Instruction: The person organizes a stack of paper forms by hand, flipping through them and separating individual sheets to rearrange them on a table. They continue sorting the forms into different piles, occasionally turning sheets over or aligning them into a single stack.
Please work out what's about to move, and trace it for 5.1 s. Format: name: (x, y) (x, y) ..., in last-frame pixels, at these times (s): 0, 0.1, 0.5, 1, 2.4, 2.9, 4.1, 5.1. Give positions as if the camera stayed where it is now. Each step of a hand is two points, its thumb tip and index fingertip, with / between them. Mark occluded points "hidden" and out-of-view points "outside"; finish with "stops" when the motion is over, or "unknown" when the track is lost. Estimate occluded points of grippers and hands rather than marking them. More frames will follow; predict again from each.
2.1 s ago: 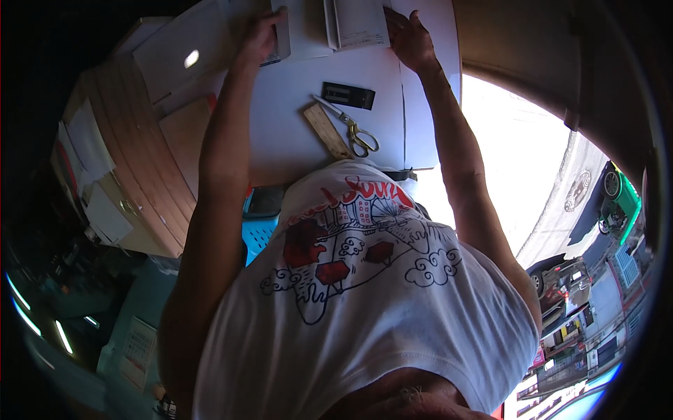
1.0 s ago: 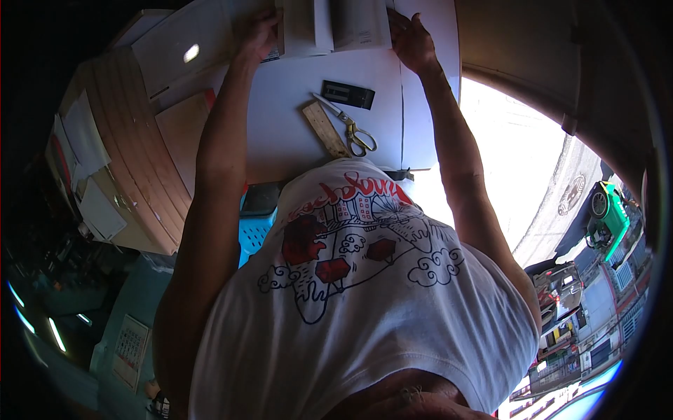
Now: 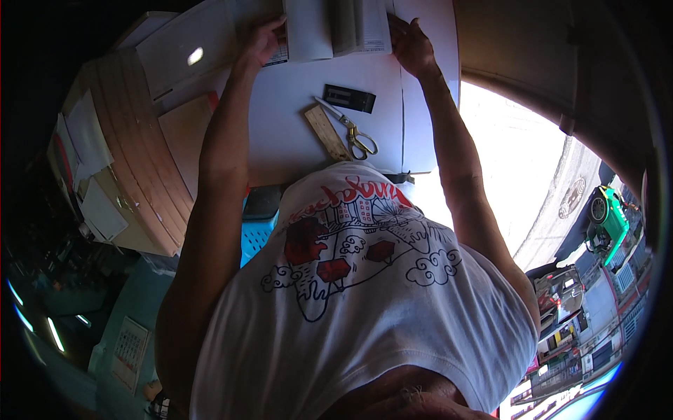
stack of printed forms: (328, 28) (328, 28) (319, 25) (320, 20) (334, 24) (200, 39) (190, 51) (175, 56)
left hand: (282, 19)/(288, 16) (283, 18)/(289, 15) (291, 11)/(299, 14) (266, 79)/(294, 78) (278, 35)/(273, 26) (159, 55)/(157, 49) (171, 72)/(177, 64) (170, 69)/(181, 66)
right hand: (420, 21)/(385, 15) (420, 21)/(385, 15) (414, 15)/(383, 14) (375, 22)/(377, 10) (400, 35)/(410, 21) (239, 21)/(245, 7) (239, 29)/(251, 22) (197, 40)/(210, 33)

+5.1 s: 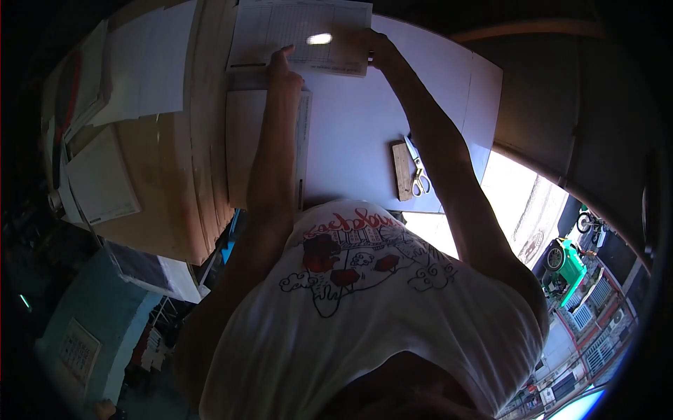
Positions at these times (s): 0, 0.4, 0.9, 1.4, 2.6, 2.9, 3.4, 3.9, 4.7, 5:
stack of printed forms: (302, 36) (300, 37) (300, 36) (300, 35) (433, 58) (445, 60) (433, 51) (451, 66) (432, 67) (431, 68)
left hand: (295, 44)/(288, 49) (290, 45)/(288, 47) (290, 51)/(288, 53) (296, 51)/(292, 53) (397, 38)/(384, 42) (433, 43)/(425, 42) (416, 29)/(409, 24) (395, 74)/(390, 56) (383, 72)/(378, 60) (385, 73)/(377, 59)
right hand: (349, 36)/(347, 37) (349, 34)/(347, 32) (349, 35)/(347, 33) (356, 32)/(348, 31) (470, 79)/(464, 74) (467, 62)/(460, 59) (458, 54)/(465, 59) (481, 107)/(487, 95) (463, 99)/(473, 86) (463, 101)/(467, 84)

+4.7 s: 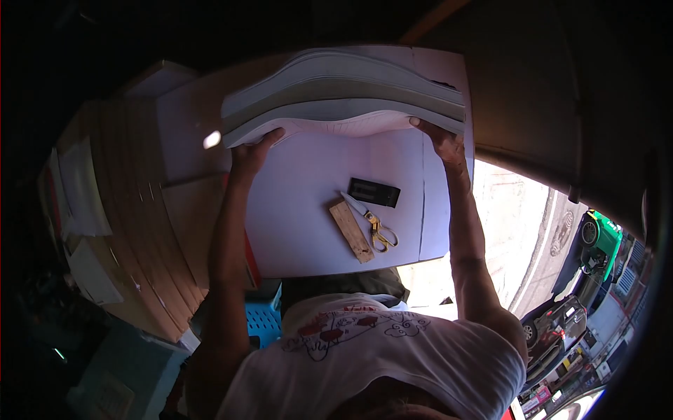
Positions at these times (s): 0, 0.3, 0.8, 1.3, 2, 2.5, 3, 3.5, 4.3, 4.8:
stack of printed forms: (345, 97) (346, 99) (308, 113) (304, 114) (302, 116) (349, 126) (506, 82) (289, 82) (304, 110) (305, 112)
blank white paper sheet: (83, 189) (83, 189) (83, 189) (83, 189) (63, 218) (184, 150) (273, 116) (294, 153) hidden hidden
left hand: (283, 131)/(274, 117) (287, 131)/(274, 116) (253, 138)/(249, 127) (233, 147)/(208, 129) (70, 228)/(74, 229) (246, 153)/(239, 150) (265, 149)/(245, 128) (232, 167)/(239, 148) (239, 114)/(236, 133) (248, 118)/(254, 121)
right hand: (404, 125)/(417, 100) (404, 129)/(409, 99) (365, 114)/(373, 97) (358, 113)/(366, 95) (358, 111)/(361, 98) (427, 101)/(413, 91) (562, 50)/(541, 26) (422, 33)/(386, 31) (359, 104)/(363, 99) (361, 102)/(363, 102)

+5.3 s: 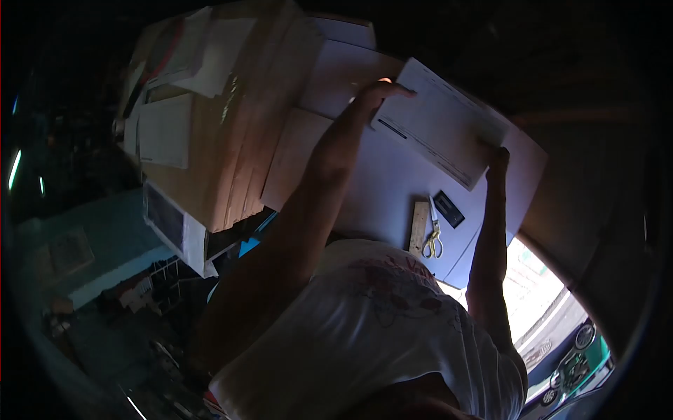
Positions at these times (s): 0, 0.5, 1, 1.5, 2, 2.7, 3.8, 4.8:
stack of printed forms: (440, 122) (438, 126) (454, 133) (459, 128) (467, 135) (460, 129) (479, 140) (487, 147)
left hand: (415, 97)/(408, 99) (410, 107)/(399, 90) (417, 111)/(416, 104) (405, 124)/(407, 112) (414, 128)/(413, 113) (423, 112)/(417, 101) (475, 112)/(494, 86) (508, 133)/(519, 128)
right hand: (480, 142)/(484, 145) (489, 144)/(491, 131) (500, 150)/(504, 138) (489, 170)/(500, 160) (493, 169)/(507, 159) (497, 158)/(500, 145) (497, 150)/(514, 152) (518, 159)/(525, 147)

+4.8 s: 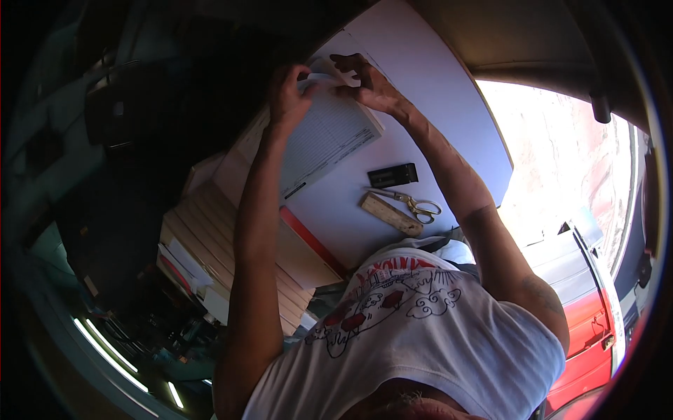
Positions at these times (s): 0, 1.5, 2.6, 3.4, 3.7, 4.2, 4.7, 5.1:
stack of printed forms: (310, 134) (320, 141) (314, 144) (183, 227) (287, 153) (296, 155) (301, 140) (299, 143)
single printed form sheet: (313, 128) (483, 180) (476, 177) (295, 146) hidden hidden hidden hidden
left hand: (315, 86)/(308, 72) (367, 150)/(357, 124) (353, 149)/(346, 135) (169, 225)/(161, 224) (322, 172)/(314, 158) (274, 178)/(250, 175) (266, 164)/(269, 161) (265, 161)/(271, 155)
right hand: (337, 96)/(338, 65) (516, 218)/(509, 213) (523, 219)/(519, 213) (345, 126)/(337, 115) (336, 108)/(329, 106) (327, 131)/(329, 113) (338, 108)/(350, 93) (339, 105)/(340, 105)

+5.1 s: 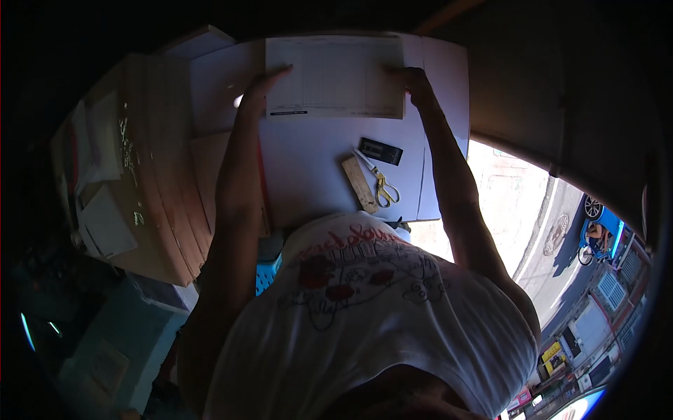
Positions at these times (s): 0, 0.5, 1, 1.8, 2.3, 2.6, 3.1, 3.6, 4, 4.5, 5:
stack of printed forms: (334, 77) (335, 78) (333, 79) (325, 80) (337, 71) (338, 65) (333, 59) (334, 61) (341, 68) (292, 85) (284, 90)
left hand: (291, 70)/(288, 72) (293, 73)/(291, 74) (295, 74)/(293, 73) (288, 75)/(278, 68) (294, 63)/(288, 60) (278, 99)/(274, 86) (287, 80)/(277, 69) (286, 86)/(270, 70) (286, 93)/(274, 81) (241, 80)/(220, 78) (298, 123)/(296, 119)
right hand: (397, 75)/(390, 75) (385, 80)/(384, 74) (378, 75)/(387, 74) (380, 68)/(385, 62) (381, 62)/(379, 57) (405, 91)/(406, 75) (392, 77)/(403, 61) (395, 72)/(412, 44) (385, 81)/(397, 58) (333, 87)/(337, 79) (347, 82)/(339, 80)

